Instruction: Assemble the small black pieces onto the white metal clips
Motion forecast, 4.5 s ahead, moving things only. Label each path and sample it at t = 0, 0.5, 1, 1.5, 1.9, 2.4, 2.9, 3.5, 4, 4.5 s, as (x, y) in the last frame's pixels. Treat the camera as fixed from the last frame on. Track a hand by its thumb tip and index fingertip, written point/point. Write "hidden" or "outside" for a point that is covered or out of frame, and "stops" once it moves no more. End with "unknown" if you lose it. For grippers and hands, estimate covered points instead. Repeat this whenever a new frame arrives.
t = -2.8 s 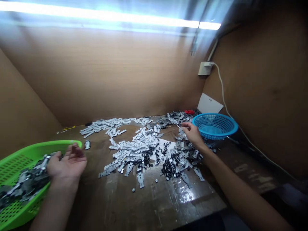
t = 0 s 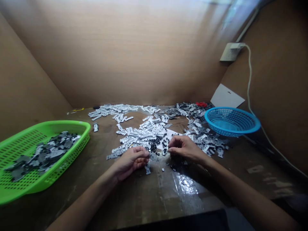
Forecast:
left hand: (150, 154)/(146, 154) (153, 155)/(149, 156) (152, 154)/(149, 156) (152, 153)/(148, 155) (152, 152)/(149, 155) (152, 153)/(151, 157) (152, 154)/(151, 157) (153, 156)/(152, 161) stops
right hand: (169, 150)/(170, 149) (165, 151)/(165, 150) (163, 155)/(163, 153) (163, 155)/(162, 153) (165, 153)/(163, 148) (165, 148)/(167, 153) (172, 166)/(169, 160) (171, 158)/(169, 157) (158, 165)/(156, 162) (161, 159)/(158, 159)

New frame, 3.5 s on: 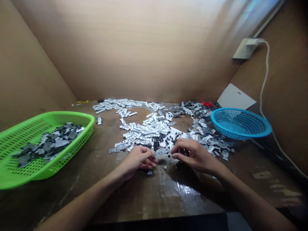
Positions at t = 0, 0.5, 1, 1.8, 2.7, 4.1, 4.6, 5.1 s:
white slotted metal clip: hidden hidden hidden hidden (174, 135) (169, 142) (162, 152) (161, 154)
right hand: (175, 156)/(173, 155) (161, 162)/(159, 159) (165, 157)/(162, 157) (171, 142)/(168, 138) (180, 139)/(174, 137) (175, 143)/(174, 142) (168, 150)/(169, 151) (168, 151)/(168, 151)

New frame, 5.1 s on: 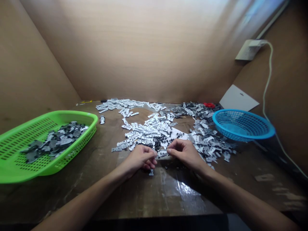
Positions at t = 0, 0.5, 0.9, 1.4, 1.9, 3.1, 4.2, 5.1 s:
left hand: (159, 154)/(156, 159) (157, 153)/(156, 158) (157, 151)/(155, 155) (159, 151)/(157, 157) (160, 152)/(158, 153) (162, 157)/(163, 155) (162, 157)/(161, 157) (162, 161)/(162, 157)
right hand: (169, 150)/(169, 151) (169, 148)/(167, 148) (170, 146)/(166, 149) (170, 146)/(172, 154) (170, 144)/(168, 154) (166, 152)/(162, 155) (167, 155)/(163, 155) (170, 157)/(166, 152)

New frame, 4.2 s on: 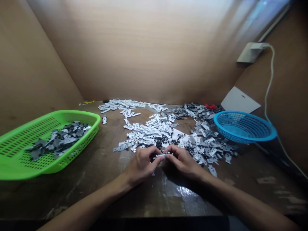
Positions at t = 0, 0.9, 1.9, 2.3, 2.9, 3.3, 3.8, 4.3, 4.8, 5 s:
grey metal clip plate: (161, 156) (163, 157) (162, 156) (163, 151) (163, 158) (88, 121) hidden hidden hidden hidden
white slotted metal clip: (161, 155) (163, 156) (162, 155) (163, 150) (163, 157) (88, 121) hidden hidden hidden hidden
left hand: (164, 157)/(163, 157) (163, 161)/(164, 157) (162, 161)/(162, 157) (162, 151)/(164, 156) (164, 154)/(164, 161) (87, 120)/(94, 117) (152, 148)/(153, 136) (146, 144)/(145, 135) (147, 144)/(145, 132) (148, 144)/(148, 133)
right hand: (168, 155)/(165, 155) (172, 157)/(168, 152) (170, 154)/(167, 150) (170, 153)/(168, 147) (169, 151)/(167, 152) (173, 147)/(168, 145) (180, 138)/(177, 136) (200, 133)/(200, 131) (194, 132)/(192, 133) (191, 138)/(195, 142)

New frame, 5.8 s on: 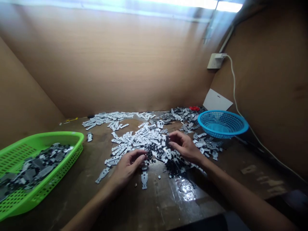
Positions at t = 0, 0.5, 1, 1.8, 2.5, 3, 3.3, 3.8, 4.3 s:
grey metal clip plate: (167, 141) (154, 166) (147, 154) (151, 161) stops
left hand: (145, 156)/(148, 153) (149, 165)/(148, 168) (141, 156)/(141, 155) (146, 162)/(145, 165) stops
right hand: (171, 144)/(168, 139) (167, 168)/(163, 164) (165, 155)/(160, 153) (161, 155)/(160, 154) (159, 163)/(156, 163) (162, 153)/(159, 153) (165, 151)/(163, 150) (160, 162)/(158, 162) (163, 152)/(161, 151)

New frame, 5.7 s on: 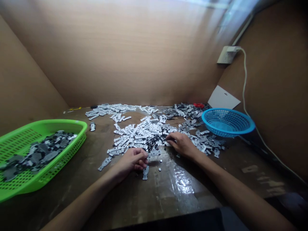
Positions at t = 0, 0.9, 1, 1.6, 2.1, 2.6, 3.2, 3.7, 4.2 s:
white slotted metal clip: hidden hidden hidden hidden hidden (150, 127) (164, 131) (152, 151) (150, 152)
right hand: (169, 142)/(167, 140) (155, 159)/(152, 157) (155, 159)/(151, 158) (153, 159)/(151, 159) (160, 137)/(158, 137) (154, 129)/(153, 130) (169, 131)/(168, 130) (158, 147)/(158, 147) (156, 147)/(157, 147)

